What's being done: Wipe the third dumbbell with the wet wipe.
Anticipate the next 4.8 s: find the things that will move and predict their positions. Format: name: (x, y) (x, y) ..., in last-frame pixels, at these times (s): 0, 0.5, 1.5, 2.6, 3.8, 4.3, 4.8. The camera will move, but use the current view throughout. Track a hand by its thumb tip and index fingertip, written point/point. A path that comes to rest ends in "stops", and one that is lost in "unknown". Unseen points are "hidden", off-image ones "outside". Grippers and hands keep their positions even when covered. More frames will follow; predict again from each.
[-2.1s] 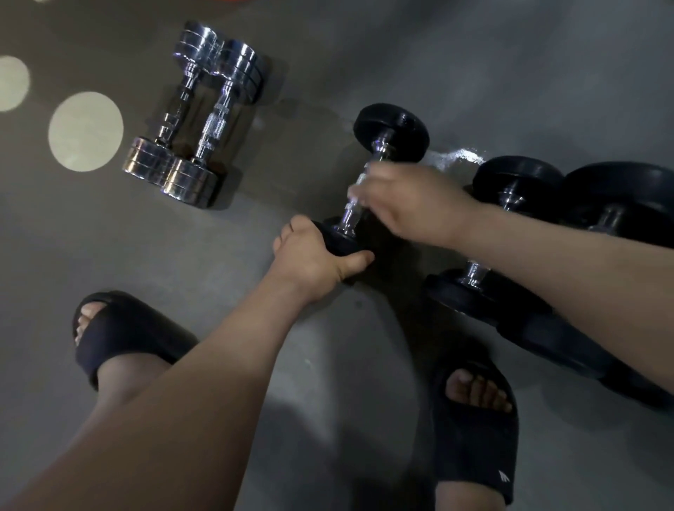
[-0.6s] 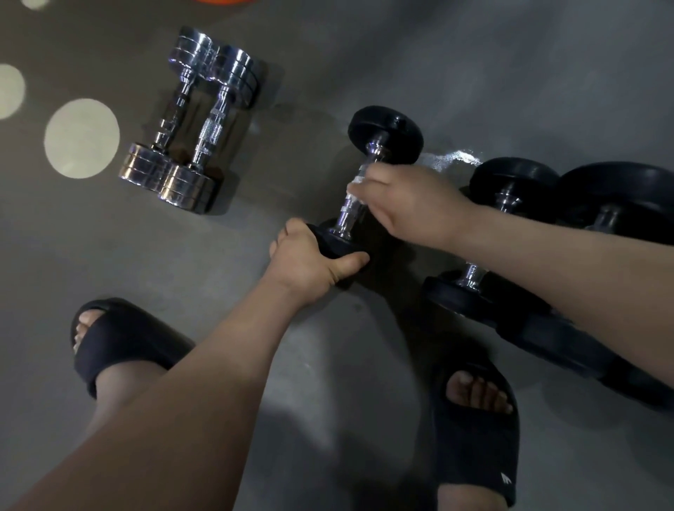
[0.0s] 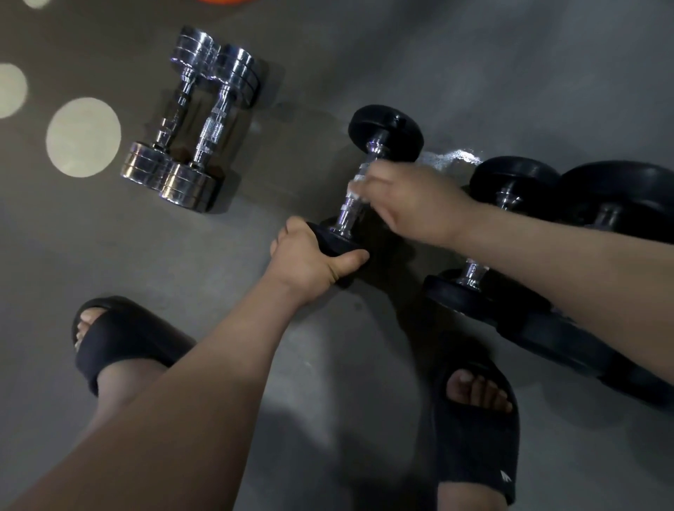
small black dumbbell with chrome handle: (359, 188) (358, 188) (355, 186) (352, 188) (340, 180) stops
white wet wipe: (356, 184) (360, 175) (348, 193) (374, 202) (350, 169) (343, 167) (346, 163)
left hand: (371, 256)/(315, 233) (371, 254)/(316, 234) (358, 252)/(313, 231) (352, 249)/(294, 215) (331, 236)/(280, 200) (328, 222)/(281, 216) (326, 228)/(284, 213)
right hand: (373, 199)/(356, 187) (374, 197)/(360, 182) (357, 219)/(341, 210) (375, 196)/(366, 193) (359, 166)/(353, 161) (347, 175)/(345, 161) (361, 161)/(347, 155)

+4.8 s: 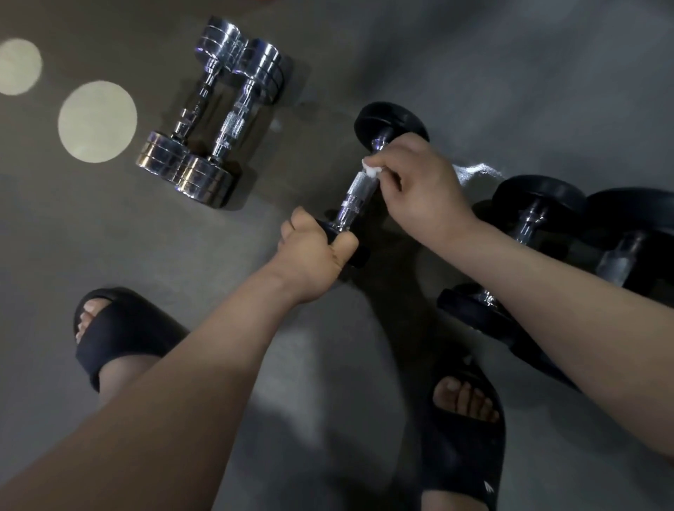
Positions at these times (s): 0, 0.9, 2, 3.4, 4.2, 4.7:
white wet wipe: (372, 170) (364, 176) (354, 190) (358, 183) (353, 191) (357, 180)
left hand: (346, 234)/(302, 215) (348, 238)/(298, 208) (364, 258)/(301, 208) stops
right hand: (387, 169)/(373, 162) (370, 185)/(370, 185) (362, 191)/(359, 191) (380, 181)/(369, 174) (363, 199)/(352, 195) (375, 185)/(366, 178)

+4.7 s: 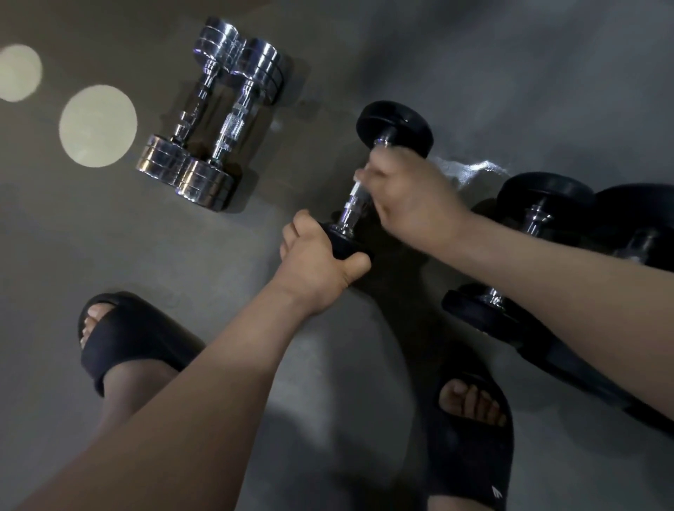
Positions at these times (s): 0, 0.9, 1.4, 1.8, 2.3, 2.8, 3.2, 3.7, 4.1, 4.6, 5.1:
small black dumbbell with chrome handle: (362, 186) (363, 186) (358, 184) (353, 180) (348, 179) (342, 175) (340, 175) (337, 174) stops
white wet wipe: (358, 181) (348, 205) (363, 161) (345, 179) (366, 139) (332, 177) (323, 190) (333, 167) (334, 164) (351, 136) (340, 147)
left hand: (363, 258)/(302, 209) (361, 259)/(303, 211) (349, 250)/(298, 211) (357, 251)/(296, 202) (348, 245)/(284, 201) (341, 246)/(288, 217) (339, 245)/(286, 216) (335, 241)/(282, 211) (335, 242)/(283, 211) (328, 238)/(284, 212) (328, 238)/(283, 216)
right hand: (376, 186)/(367, 179) (361, 215)/(346, 215) (373, 165)/(363, 162) (354, 190)/(345, 187) (379, 158)/(373, 145) (341, 185)/(331, 183) (335, 200)/(325, 196) (344, 169)/(335, 167) (343, 173)/(336, 170) (362, 156)/(356, 143) (351, 159)/(345, 153)

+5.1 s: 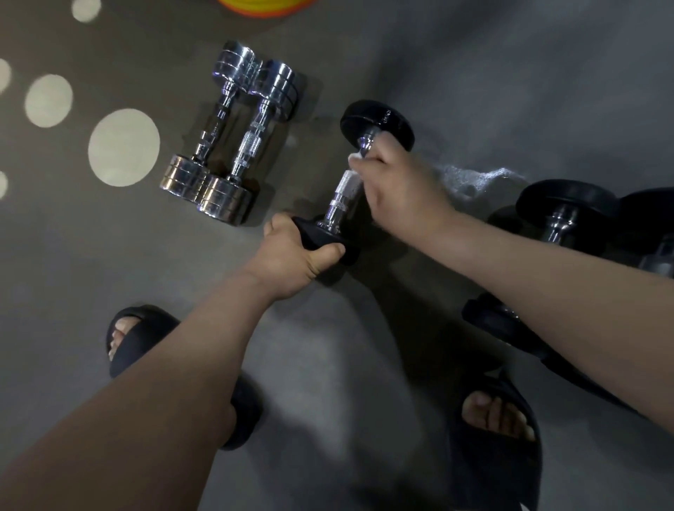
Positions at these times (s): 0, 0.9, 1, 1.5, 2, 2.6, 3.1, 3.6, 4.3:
small black dumbbell with chrome handle: (349, 186) (335, 178) stops
white wet wipe: (355, 160) (351, 166) (357, 158) (354, 135) (350, 151) (347, 156) (340, 159) (341, 152) (343, 161)
left hand: (346, 250)/(300, 228) (319, 229)/(294, 230) (315, 233)/(292, 227) (317, 231)/(287, 221) (315, 230)/(284, 220) (314, 229)/(277, 209) (316, 226)/(284, 220) (314, 227)/(281, 216) (322, 233)/(284, 214)
right hand: (367, 171)/(360, 166) (360, 172)/(353, 153) (363, 162)/(357, 145) (369, 143)/(367, 147) (357, 158)/(355, 153) (356, 161)/(348, 146) (346, 160)/(345, 157) (354, 169)/(352, 150) (355, 161)/(354, 155)

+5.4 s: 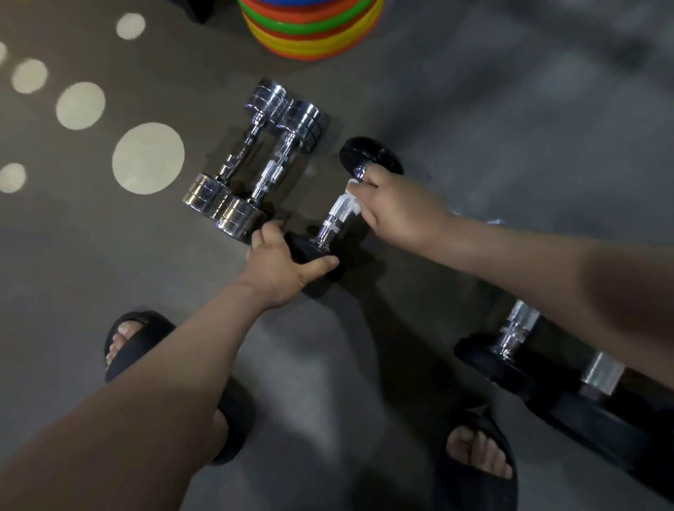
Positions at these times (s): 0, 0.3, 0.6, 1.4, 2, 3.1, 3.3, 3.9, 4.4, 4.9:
small black dumbbell with chrome handle: (342, 209) (329, 200) (329, 203) (330, 203) (330, 203) (327, 200) (326, 199) (312, 190) stops
white wet wipe: (353, 196) (342, 179) (339, 183) (340, 189) (331, 198) (319, 207) (319, 202) (319, 173) (319, 178) (315, 191)
left hand: (338, 261)/(279, 223) (312, 239)/(275, 225) (313, 240)/(271, 221) (315, 242)/(273, 224) (317, 247)/(271, 222) (325, 263)/(270, 215) (321, 260)/(270, 215) (302, 243)/(253, 203) (314, 247)/(254, 210) (314, 247)/(253, 210)
right hand: (358, 197)/(360, 191) (344, 182)/(343, 175) (346, 192)/(349, 189) (346, 194)/(342, 184) (346, 205)/(340, 198) (332, 212)/(324, 206) (331, 213)/(327, 213) (327, 181)/(332, 185) (329, 186)/(329, 186) (328, 195)/(324, 194)

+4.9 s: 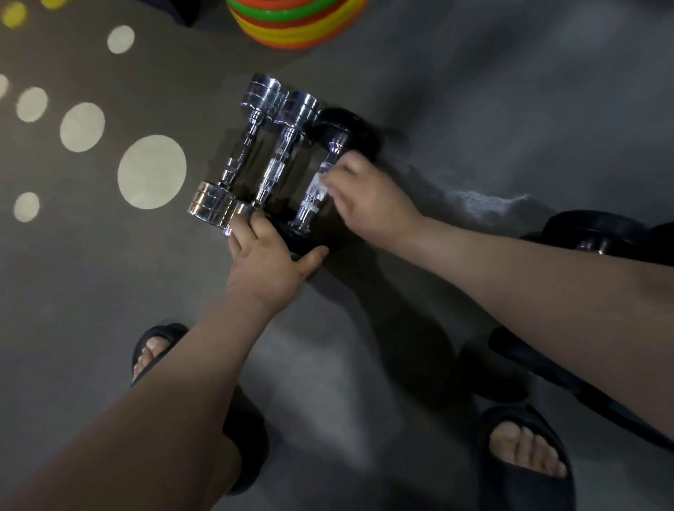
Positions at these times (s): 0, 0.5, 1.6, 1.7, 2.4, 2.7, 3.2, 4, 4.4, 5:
white wet wipe: (320, 185) (322, 195) (338, 174) (330, 188) (330, 167) (319, 159) (338, 163) (300, 202) (333, 214) (326, 186)
left hand: (325, 246)/(258, 213) (323, 255)/(258, 214) (321, 257)/(258, 211) (322, 257)/(259, 212) (323, 257)/(259, 212) (322, 257)/(259, 212) (322, 257)/(260, 212) (321, 263)/(260, 216) (309, 232)/(269, 191) (286, 179)/(296, 171)
right hand: (335, 188)/(330, 187) (325, 205)/(330, 210) (341, 170)/(339, 164) (332, 174)/(328, 172) (350, 181)/(339, 161) (345, 180)/(340, 167) (350, 170)/(349, 158) (311, 219)/(304, 220) (345, 211)/(337, 206) (362, 184)/(358, 175)

